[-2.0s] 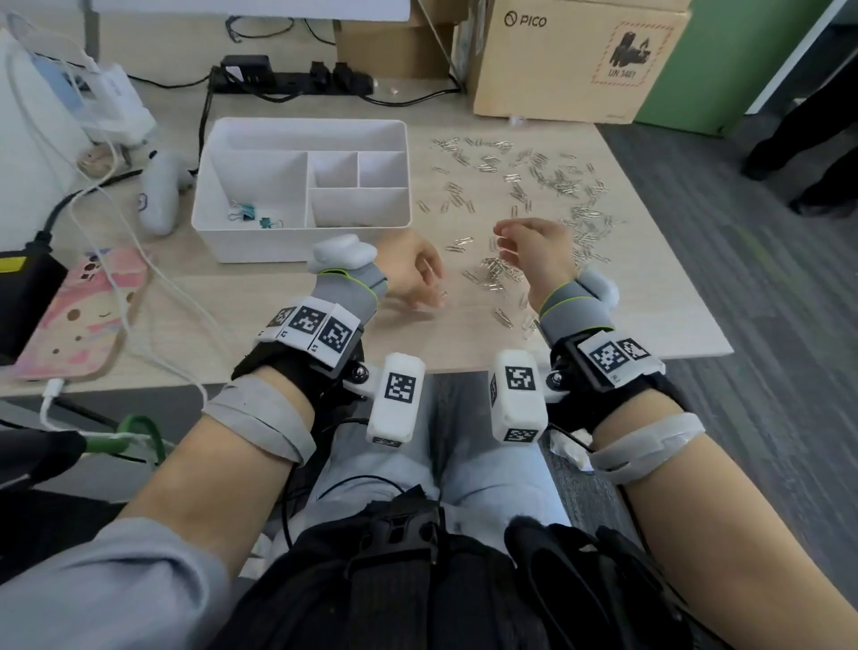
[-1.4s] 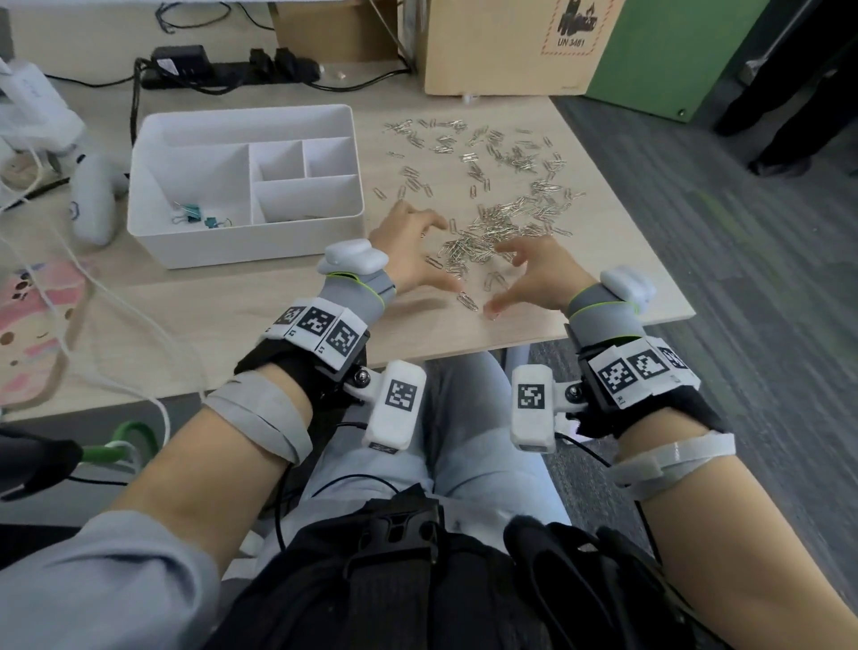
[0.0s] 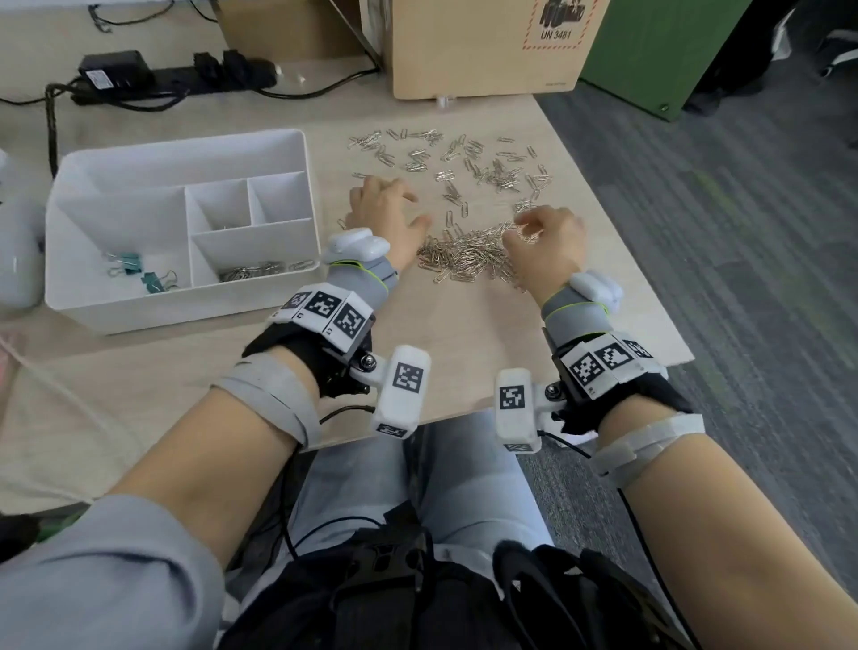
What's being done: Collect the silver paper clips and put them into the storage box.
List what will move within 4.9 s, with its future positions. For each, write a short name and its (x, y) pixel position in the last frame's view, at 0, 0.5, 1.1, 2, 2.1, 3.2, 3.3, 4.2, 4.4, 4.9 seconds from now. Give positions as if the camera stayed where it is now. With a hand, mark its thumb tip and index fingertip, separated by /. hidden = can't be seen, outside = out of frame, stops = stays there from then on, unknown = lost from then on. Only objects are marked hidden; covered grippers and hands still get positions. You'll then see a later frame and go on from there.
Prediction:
bunch of silver paper clips: (466, 253) (462, 260) (471, 245) (491, 207) (504, 212) (543, 251) (545, 253) (543, 259) (547, 252) (562, 267)
left hand: (425, 215)/(412, 201) (451, 226)/(434, 206) (486, 277)/(476, 227) (506, 225)/(500, 209) (519, 229)/(514, 211) (511, 281)/(504, 247) (505, 271)/(496, 251) (543, 251)/(552, 233) (514, 210)/(539, 204) (530, 295)/(526, 269)
right hand: (511, 230)/(517, 217) (468, 241)/(482, 216) (502, 247)/(482, 234) (513, 206)/(499, 211) (509, 207)/(495, 208) (534, 231)/(529, 228) (536, 233)/(531, 230) (530, 232)/(517, 219) (543, 228)/(537, 228) (553, 245)/(551, 240)

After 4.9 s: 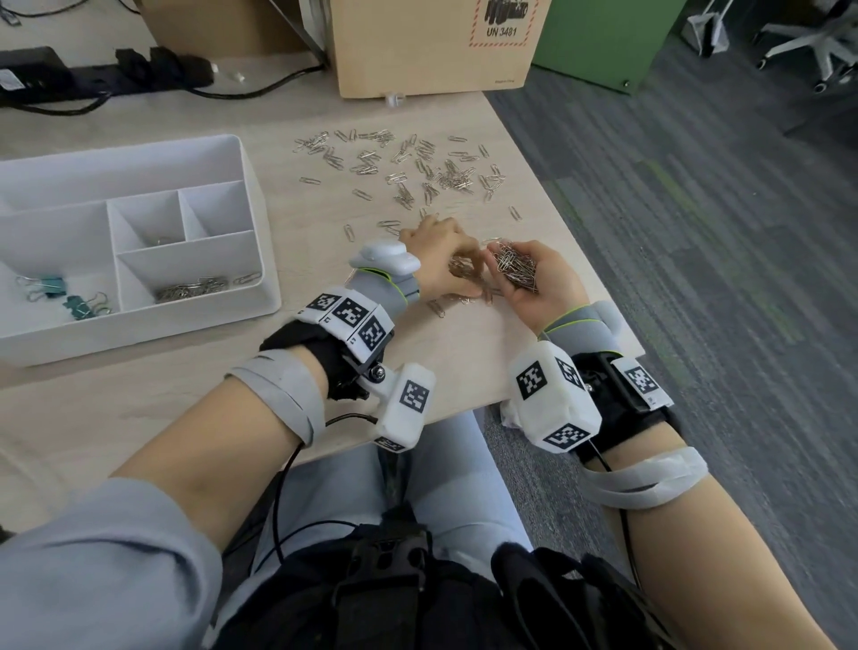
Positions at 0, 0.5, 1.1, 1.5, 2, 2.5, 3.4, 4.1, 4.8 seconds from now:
bunch of silver paper clips: (516, 268) (480, 263) (472, 264) (433, 254) (381, 244) (292, 235) (215, 270) (186, 285) (186, 285)
left hand: (487, 297)/(481, 271) (416, 318)/(423, 265) (417, 275)/(414, 261) (414, 240)/(416, 225) (364, 220)/(373, 203) (179, 214)/(197, 198) (134, 239)/(159, 222) (155, 236)/(184, 223) (378, 274)/(364, 225)
right hand: (507, 246)/(504, 242) (473, 243)/(467, 240) (465, 243)/(461, 240) (426, 232)/(415, 232) (370, 218)/(352, 215) (277, 211)/(271, 209) (191, 224)/(203, 244) (222, 229)/(215, 242) (435, 253)/(426, 243)

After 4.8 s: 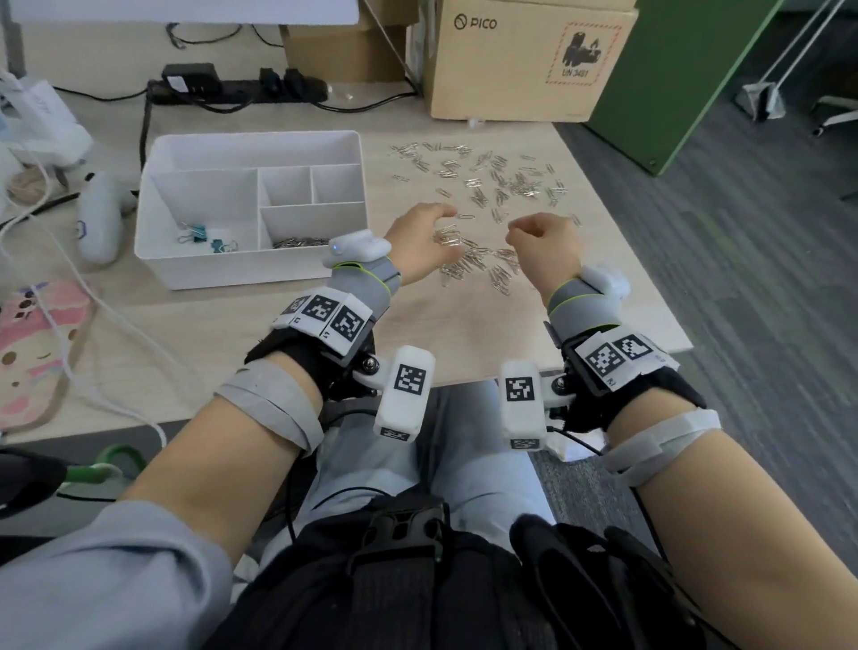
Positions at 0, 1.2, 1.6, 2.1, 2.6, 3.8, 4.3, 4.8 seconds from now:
bunch of silver paper clips: (485, 174) (485, 174) (485, 174) (492, 180) (482, 186) (481, 229) (486, 237) (486, 237)
left hand: (462, 247)/(453, 208) (479, 267)/(467, 242) (460, 202)/(446, 183) (465, 179)/(445, 166) (439, 153)/(428, 141) (479, 197)/(483, 186) (460, 170)/(467, 166) (474, 161)/(471, 175)
right hand: (512, 235)/(503, 229) (505, 276)/(509, 260) (559, 208)/(568, 200) (501, 200)/(507, 186) (514, 168)/(529, 154) (497, 212)/(484, 200) (522, 208)/(524, 202) (517, 199)/(521, 196)

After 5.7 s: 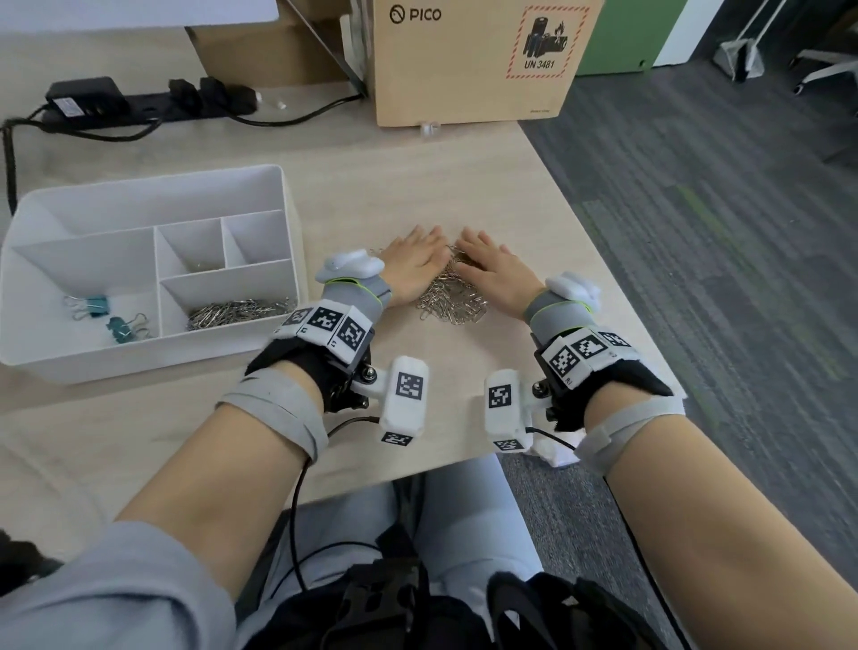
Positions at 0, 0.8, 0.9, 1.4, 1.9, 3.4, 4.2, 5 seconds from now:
bunch of silver paper clips: (452, 291) (452, 285) (454, 287) (457, 273) (454, 239) (511, 281) (485, 273) (480, 292)
left hand: (444, 254)/(441, 235) (462, 301)/(449, 260) (465, 312)/(450, 254) (459, 287)/(457, 265) (476, 259)/(471, 239) (461, 286)/(461, 272) (444, 249)/(466, 226) (424, 301)/(427, 291)
right hand: (457, 267)/(456, 245) (461, 308)/(454, 264) (473, 284)/(468, 260) (493, 276)/(476, 265) (499, 245)/(484, 249) (509, 260)/(496, 260) (483, 253)/(468, 252) (477, 273)/(461, 262)

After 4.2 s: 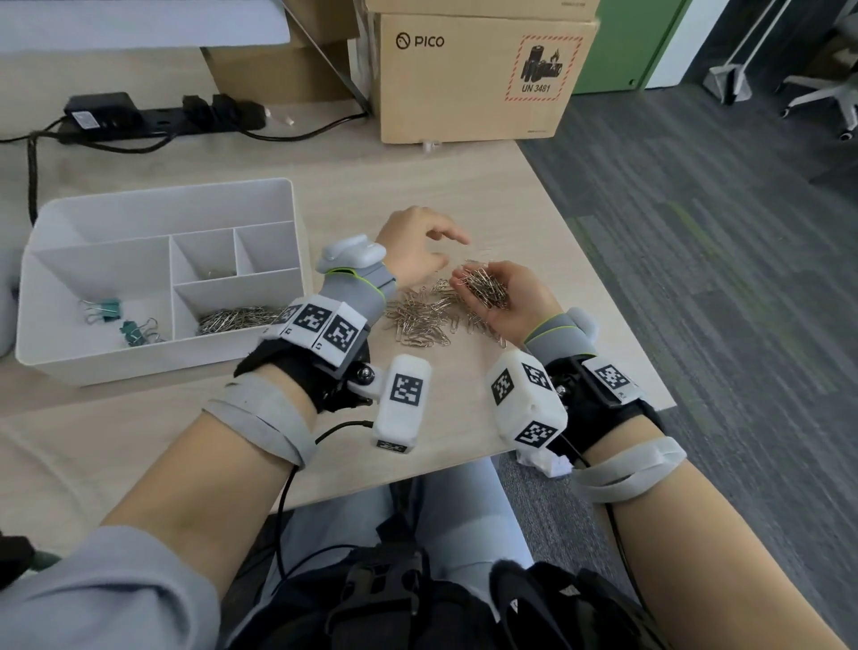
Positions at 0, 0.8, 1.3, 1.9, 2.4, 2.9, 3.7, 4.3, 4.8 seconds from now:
bunch of silver paper clips: (485, 285) (482, 300) (464, 299) (403, 285) (290, 292) (267, 298) (245, 319) stops
bunch of silver paper clips: (429, 312) (429, 312) (429, 312) (429, 312) (429, 312) (429, 312) (429, 312) (429, 312) (447, 305)
left hand: (446, 262)/(468, 240) (426, 311)/(428, 302) (453, 282)/(452, 270) (365, 248)/(378, 239) (198, 266)/(231, 247) (180, 275)/(217, 255) (223, 268)/(259, 257) (377, 350)/(396, 315) (400, 343)/(421, 331)
right hand: (483, 266)/(469, 265) (478, 285)/(462, 275) (461, 279)/(446, 278) (405, 262)/(382, 262) (288, 264)/(257, 269) (260, 272)/(252, 290) (297, 267)/(275, 281) (472, 293)/(467, 278) (455, 337)/(462, 324)

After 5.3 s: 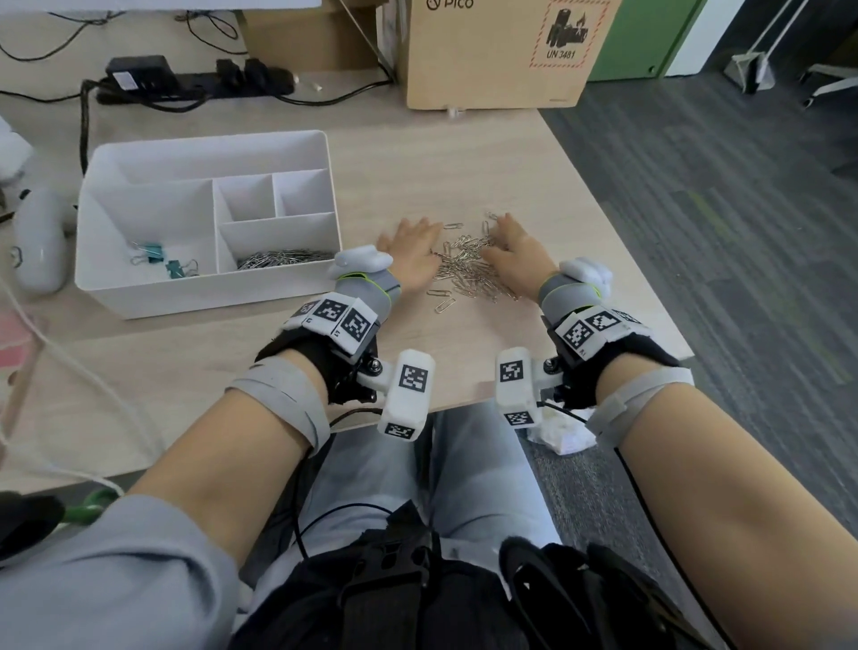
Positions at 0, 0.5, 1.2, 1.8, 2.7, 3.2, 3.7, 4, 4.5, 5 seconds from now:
bunch of silver paper clips: (468, 264) (475, 268) (480, 273) (479, 251) (524, 234) (536, 237) (527, 249) (521, 252) (509, 246) (528, 237)
left hand: (428, 260)/(438, 228) (458, 265)/(465, 230) (478, 311)/(466, 257) (474, 271)/(471, 256) (523, 240)/(526, 226) (500, 278)/(498, 252) (487, 313)/(483, 275) (471, 283)/(469, 273) (485, 252)/(483, 242) (497, 217)/(507, 212)
right hand: (484, 252)/(494, 220) (477, 258)/(460, 242) (508, 288)/(498, 263) (502, 256)/(490, 257) (508, 236)/(496, 229) (519, 236)/(518, 238) (514, 239)/(517, 244) (511, 239)/(511, 241) (507, 236)/(494, 238) (516, 236)/(505, 234)

